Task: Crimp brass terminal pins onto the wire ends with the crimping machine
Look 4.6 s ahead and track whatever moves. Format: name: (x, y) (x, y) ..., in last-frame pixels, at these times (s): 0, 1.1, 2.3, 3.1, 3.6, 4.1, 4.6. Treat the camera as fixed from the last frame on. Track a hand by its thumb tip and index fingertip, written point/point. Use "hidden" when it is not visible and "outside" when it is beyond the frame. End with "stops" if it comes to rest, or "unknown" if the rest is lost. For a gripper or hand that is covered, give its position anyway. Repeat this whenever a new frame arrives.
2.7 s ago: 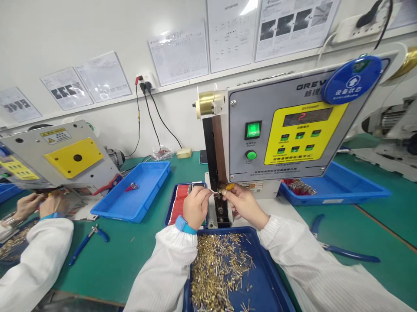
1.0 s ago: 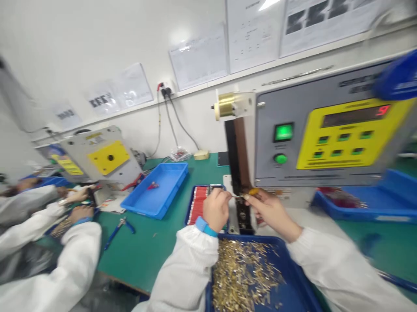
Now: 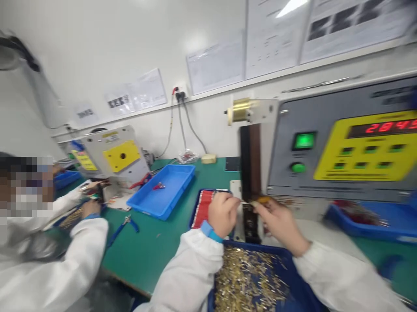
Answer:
left hand: (238, 202)/(241, 202) (238, 201)/(240, 202) (239, 205)/(240, 207) (240, 208)/(242, 210) stops

